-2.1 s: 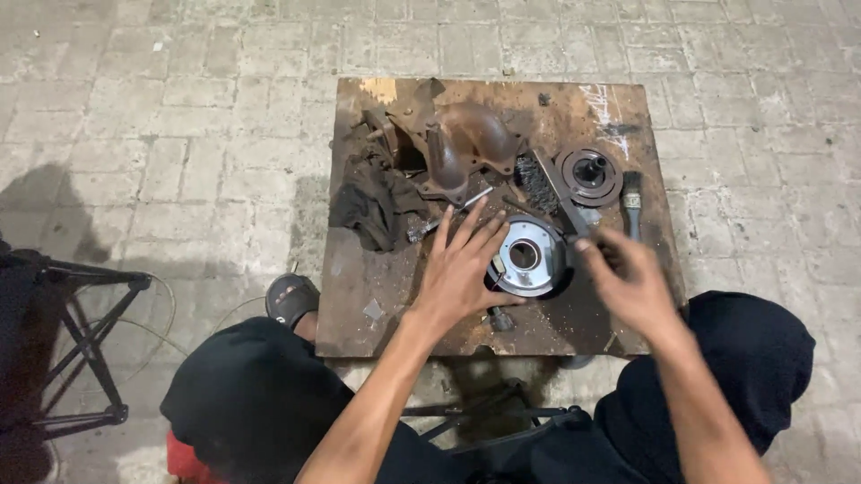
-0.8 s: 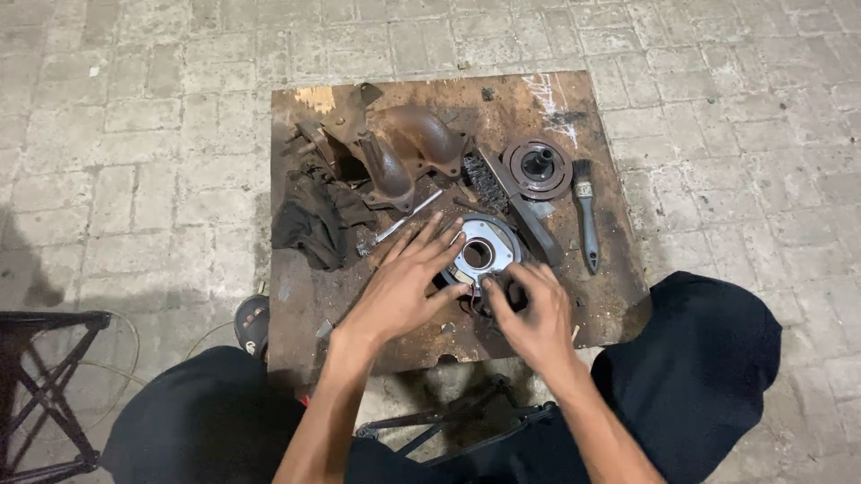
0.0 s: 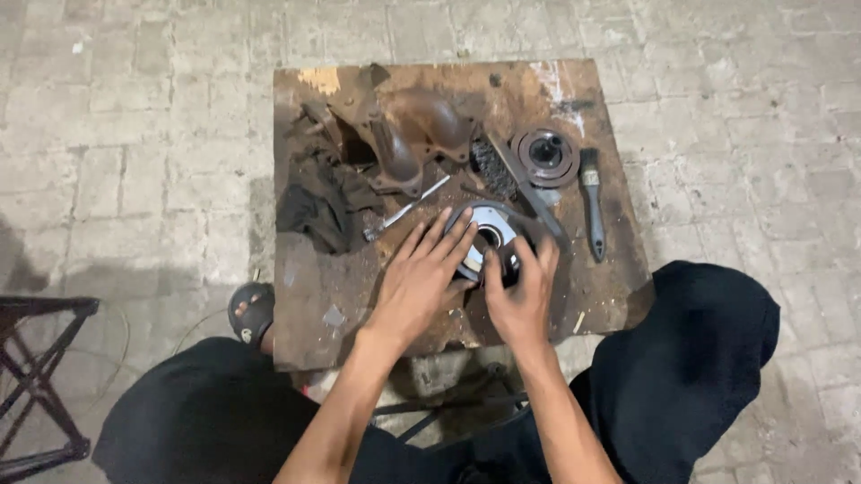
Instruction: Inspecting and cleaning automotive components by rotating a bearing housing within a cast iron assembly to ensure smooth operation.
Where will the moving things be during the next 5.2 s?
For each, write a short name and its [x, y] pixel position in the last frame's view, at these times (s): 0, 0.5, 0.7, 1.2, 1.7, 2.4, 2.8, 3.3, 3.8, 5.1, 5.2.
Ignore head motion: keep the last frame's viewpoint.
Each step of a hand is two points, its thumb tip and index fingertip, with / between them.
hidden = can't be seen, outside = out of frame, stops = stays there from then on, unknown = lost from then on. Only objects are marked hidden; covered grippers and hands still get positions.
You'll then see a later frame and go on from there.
left hand: [472, 287]/[475, 224] [471, 291]/[475, 227] [469, 289]/[478, 229] [472, 291]/[480, 246] stops
right hand: [488, 256]/[509, 242] [486, 268]/[497, 271] [486, 256]/[499, 261] [488, 262]/[497, 268] [493, 276]/[502, 277] [488, 275]/[502, 261] [488, 273]/[500, 272] [485, 255]/[505, 241] [489, 257]/[495, 264] [488, 269]/[499, 264] [490, 254]/[502, 251]

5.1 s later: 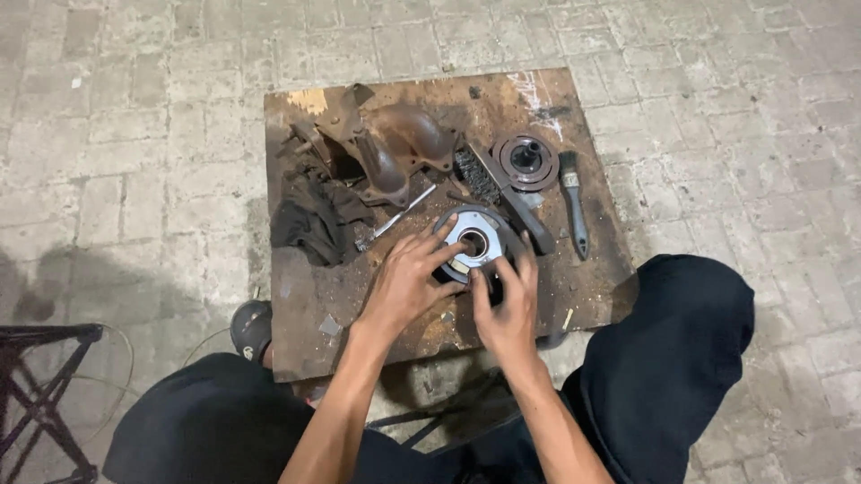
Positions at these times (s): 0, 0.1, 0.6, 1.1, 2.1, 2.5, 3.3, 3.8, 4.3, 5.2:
small dark sandpaper piece: [487, 269] [488, 254] [489, 265] [488, 267] [490, 267] [487, 272] [495, 263] [489, 266] [484, 249] [485, 262]

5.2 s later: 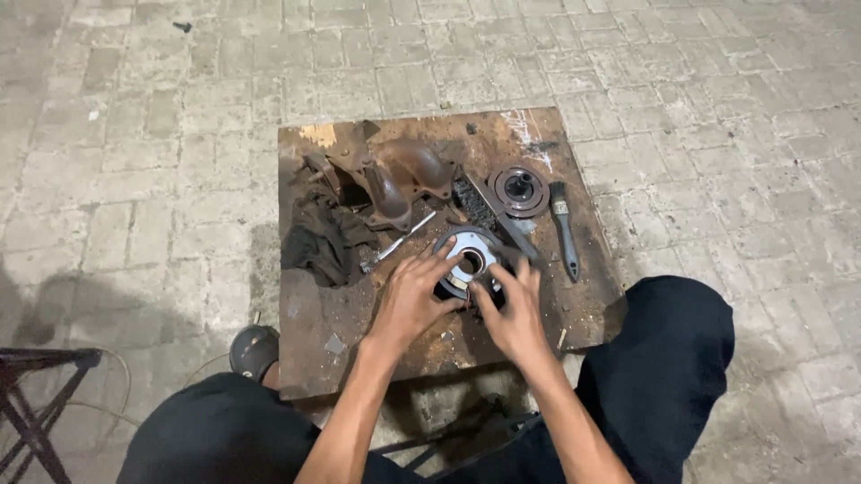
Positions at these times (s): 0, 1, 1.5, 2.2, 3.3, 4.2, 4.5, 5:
left hand: [461, 306]/[462, 256] [464, 306]/[463, 262] [463, 308]/[465, 263] [460, 305]/[463, 262] [471, 304]/[465, 266] [465, 303]/[458, 273] stops
right hand: [472, 289]/[482, 277] [474, 275]/[485, 258] [479, 290]/[492, 277] [472, 285]/[484, 271] [495, 283]/[504, 297] [480, 281]/[487, 301] [479, 284]/[487, 302] [480, 277]/[483, 293]

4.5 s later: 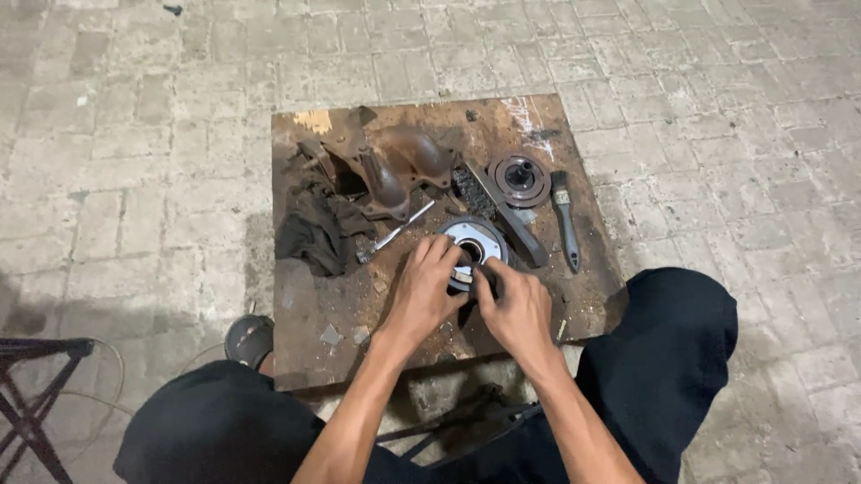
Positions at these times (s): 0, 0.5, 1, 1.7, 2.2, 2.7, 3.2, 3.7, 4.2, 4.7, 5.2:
small dark sandpaper piece: [484, 268] [484, 265] [487, 276] [496, 267] [494, 277] [496, 269] [496, 268] [494, 269] [496, 255] [504, 265] [493, 269]
right hand: [481, 277]/[489, 294] [482, 269]/[485, 285] [488, 281]/[489, 293] [496, 282]/[498, 273] [489, 280]/[498, 288] [477, 277]/[494, 279] [480, 281]/[490, 281] [478, 276]/[492, 267] [485, 263]/[494, 257] [494, 273]/[501, 278] [483, 273]/[496, 288]

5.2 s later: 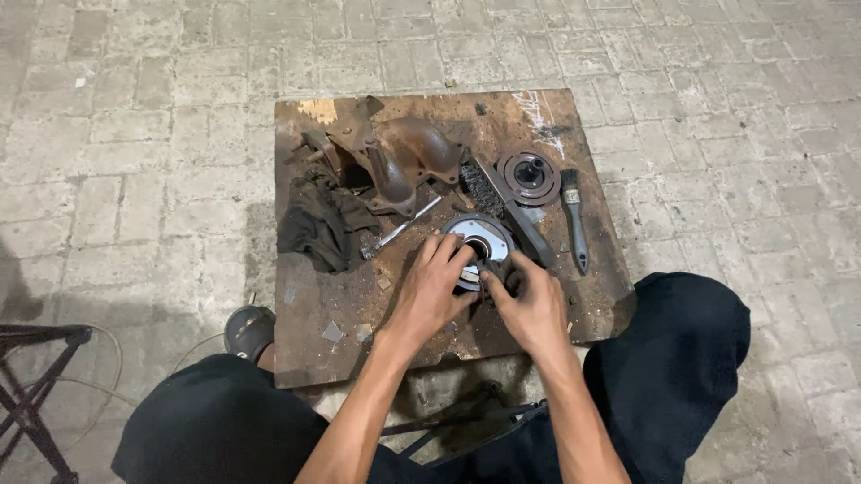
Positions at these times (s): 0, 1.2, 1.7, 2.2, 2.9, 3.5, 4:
left hand: [470, 298]/[470, 263] [468, 296]/[471, 263] [465, 298]/[468, 263] [469, 300]/[467, 266] [466, 299]/[467, 263] [461, 293]/[457, 241] [461, 296]/[458, 243]
right hand: [488, 274]/[501, 288] [484, 277]/[497, 281] [482, 270]/[496, 273] [484, 282]/[498, 287] [482, 279]/[495, 280] [476, 271]/[490, 273] [483, 284]/[497, 282]

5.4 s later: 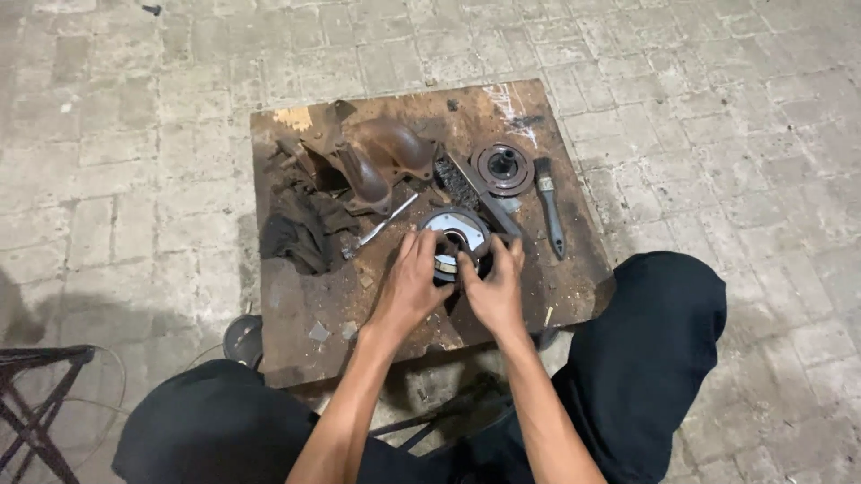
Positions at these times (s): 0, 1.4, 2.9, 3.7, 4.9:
small dark sandpaper piece: [478, 251] [481, 257] [508, 236] [515, 201] [478, 263]
left hand: [445, 289]/[442, 242] [449, 292]/[448, 249] [462, 294]/[455, 256] [456, 294]/[466, 261] [453, 290]/[457, 253]
right hand: [461, 263]/[475, 256] [463, 259]/[491, 245] [508, 256]/[515, 222] [518, 207]/[506, 201] [485, 256]/[466, 254]

